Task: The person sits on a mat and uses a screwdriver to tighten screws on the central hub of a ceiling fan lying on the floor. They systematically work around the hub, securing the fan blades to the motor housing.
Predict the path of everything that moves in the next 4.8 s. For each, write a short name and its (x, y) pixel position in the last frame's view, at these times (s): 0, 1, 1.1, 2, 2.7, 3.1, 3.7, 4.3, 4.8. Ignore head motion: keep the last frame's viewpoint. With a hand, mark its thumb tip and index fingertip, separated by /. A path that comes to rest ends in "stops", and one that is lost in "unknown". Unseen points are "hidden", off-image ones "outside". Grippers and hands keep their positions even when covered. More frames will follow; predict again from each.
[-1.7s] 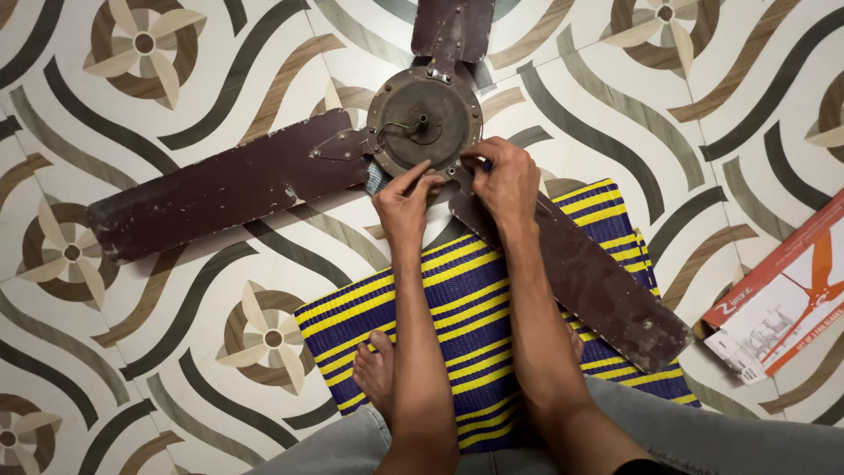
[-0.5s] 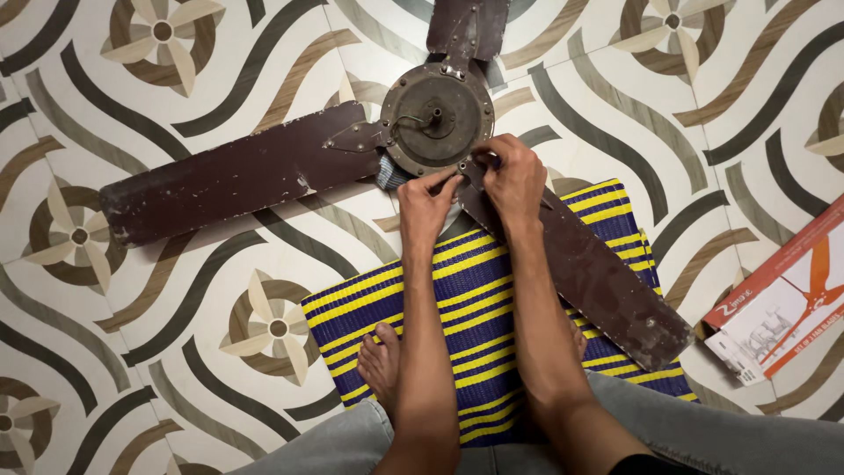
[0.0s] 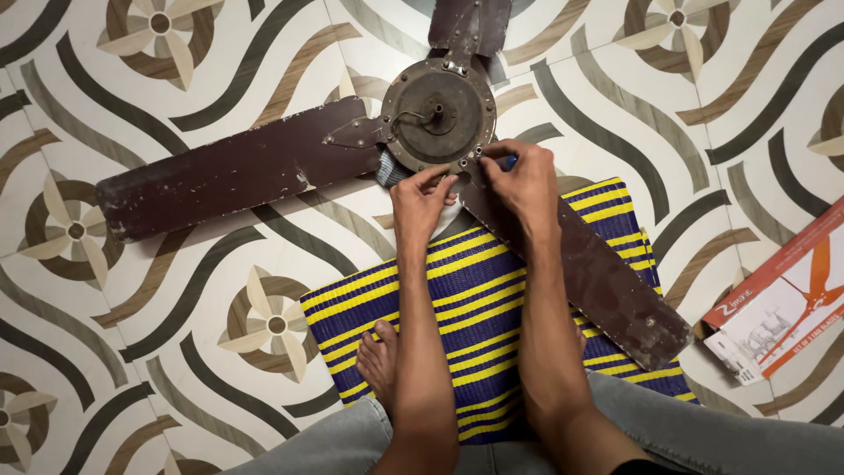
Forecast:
blue-handled screwdriver: (505, 162) (479, 163) (478, 163) hidden (500, 171) (503, 182) (523, 169) (519, 163) (507, 162)
chipped brown fan blade: (593, 273) (589, 271) (588, 272) (584, 262) (582, 265) (592, 278) (591, 261) (585, 251) (579, 250)
small metal screw: hidden hidden hidden hidden hidden hidden (491, 163) (486, 152) (477, 151)
left hand: (454, 178)/(448, 164) (454, 182)/(452, 162) (453, 181)/(451, 164) (451, 178)/(446, 164) (452, 180)/(448, 172) (471, 192)/(463, 182) (483, 163)/(451, 151) (483, 164)/(455, 154) (480, 171)/(454, 154)
right hand: (485, 159)/(486, 147) (462, 163)/(474, 163) (461, 160)/(474, 163) (456, 162)/(475, 170) (470, 167)/(480, 167) (478, 186)/(475, 189) (500, 163)/(501, 160) (491, 154)/(494, 148) (485, 151)/(486, 144)

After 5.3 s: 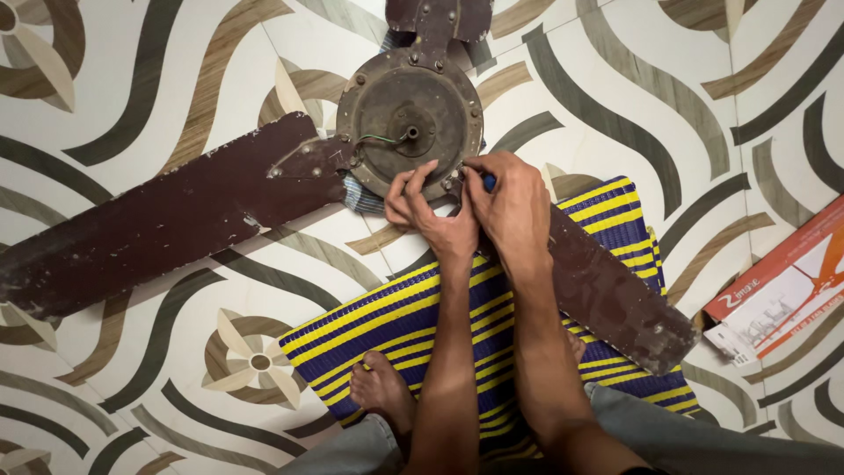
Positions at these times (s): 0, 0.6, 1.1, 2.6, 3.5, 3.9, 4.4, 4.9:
blue-handled screwdriver: (488, 181) (487, 183) hidden hidden (498, 193) (502, 196) (491, 194) (489, 191)
chipped brown fan blade: (588, 278) (597, 291) (596, 287) (593, 293) (586, 298) stops
left hand: (470, 177)/(434, 164) (468, 176)/(441, 170) (461, 188)/(438, 195) (461, 182)/(460, 184) stops

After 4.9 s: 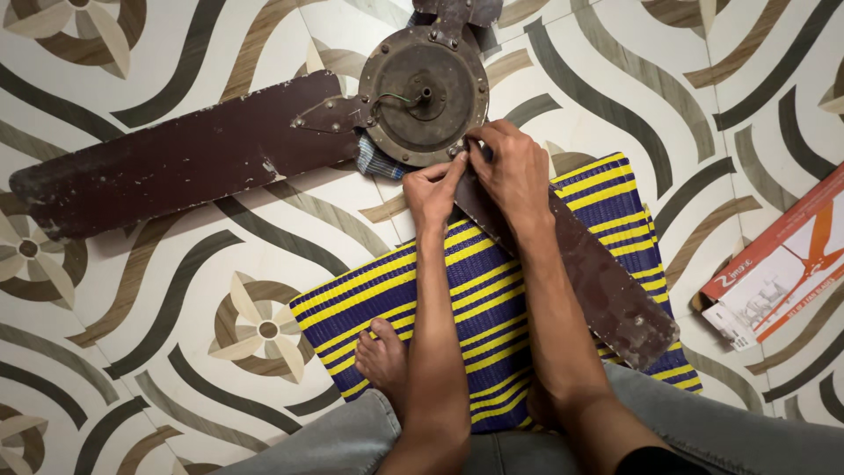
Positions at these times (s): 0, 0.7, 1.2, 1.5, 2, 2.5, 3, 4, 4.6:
blue-handled screwdriver: (487, 153) (498, 150) (494, 153) (508, 152) (498, 157) (504, 155) (497, 157) (488, 158) (517, 148)
right hand: (472, 144)/(472, 133) (480, 138)/(480, 127) (475, 139)/(474, 127) (484, 135)/(482, 123) (475, 142)/(476, 133) (479, 141)/(478, 130) (476, 144)/(477, 134) (469, 150)/(472, 138) (488, 136)/(489, 124)

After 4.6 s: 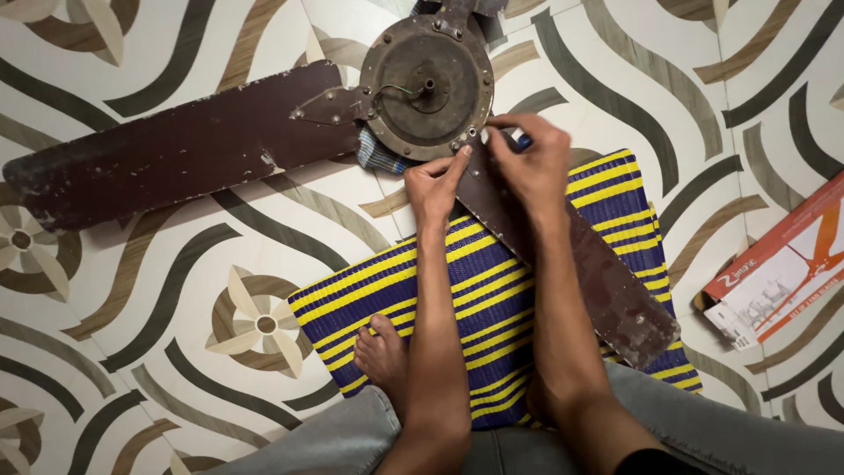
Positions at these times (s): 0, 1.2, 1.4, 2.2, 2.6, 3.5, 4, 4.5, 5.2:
blue-handled screwdriver: (522, 140) (532, 120) (529, 119) (510, 118) (492, 131) (481, 136) (483, 126) (486, 129) (490, 120)
chipped brown fan blade: (576, 260) (566, 214) (564, 211) (569, 216) (576, 229) (584, 256) (586, 255) (584, 253) (584, 248)
small metal screw: (485, 129) (498, 133) (496, 132) (475, 123) (460, 131) (461, 127) hidden hidden (471, 103)
left hand: (467, 150)/(465, 155) (460, 140)/(458, 172) (459, 142)/(457, 174) (460, 143)/(461, 173) (461, 146)/(464, 169) (464, 135)/(464, 151) (466, 130)/(460, 152) (465, 121)/(465, 144) (468, 117)/(466, 141)
right hand: (492, 127)/(493, 114) (506, 105)/(500, 102) (503, 104)/(499, 103) (482, 105)/(484, 92) (471, 118)/(471, 109) (465, 124)/(471, 121) (459, 123)/(483, 121) (469, 121)/(471, 109) (475, 111)/(475, 99)

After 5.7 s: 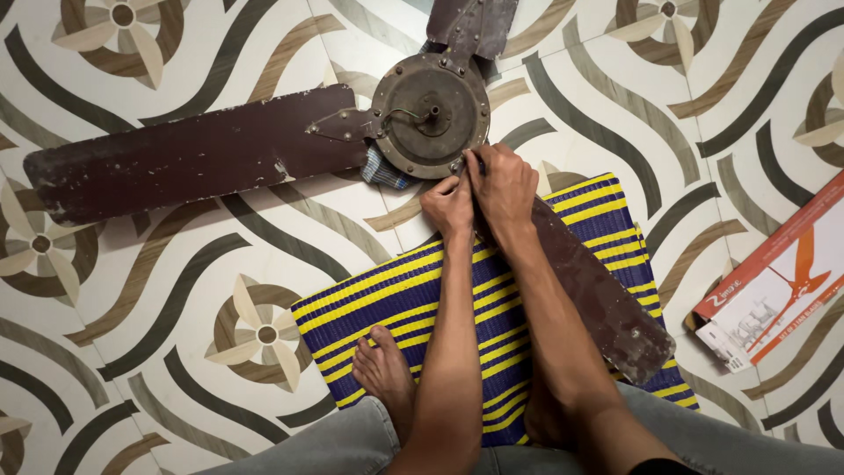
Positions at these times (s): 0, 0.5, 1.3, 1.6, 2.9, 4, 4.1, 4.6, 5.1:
blue-handled screwdriver: hidden hidden (496, 165) (494, 161) (494, 143) (484, 147) (485, 146) (480, 146) (475, 146)
right hand: (468, 153)/(478, 156) (463, 153)/(475, 151) (477, 148)/(481, 142) (472, 158)/(480, 149) (479, 152)/(517, 136) (472, 156)/(497, 147) (475, 155)/(501, 148) (472, 157)/(496, 150) (473, 152)/(486, 149)

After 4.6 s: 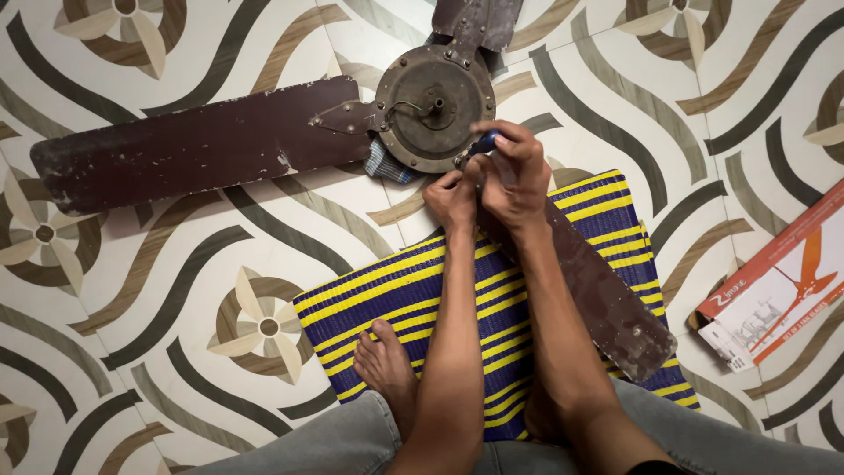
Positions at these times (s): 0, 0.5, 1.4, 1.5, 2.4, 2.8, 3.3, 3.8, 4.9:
blue-handled screwdriver: (484, 142) (479, 142) (468, 149) (470, 142) (475, 141) (467, 139) (467, 137) (465, 137) (472, 140)
left hand: (474, 158)/(469, 186) (472, 161)/(468, 184) (469, 162)/(469, 172) (470, 164)/(469, 170) (454, 192)/(438, 195) (472, 147)/(459, 120) (468, 149)/(456, 121) (461, 149)/(446, 115) (467, 159)/(453, 113)
right hand: (476, 154)/(501, 147) (477, 149)/(490, 145) (457, 152)/(474, 147) (459, 153)/(477, 144) (468, 151)/(485, 135) (481, 153)/(474, 135) (465, 145)/(483, 143) (470, 150)/(480, 138) (475, 155)/(484, 130)

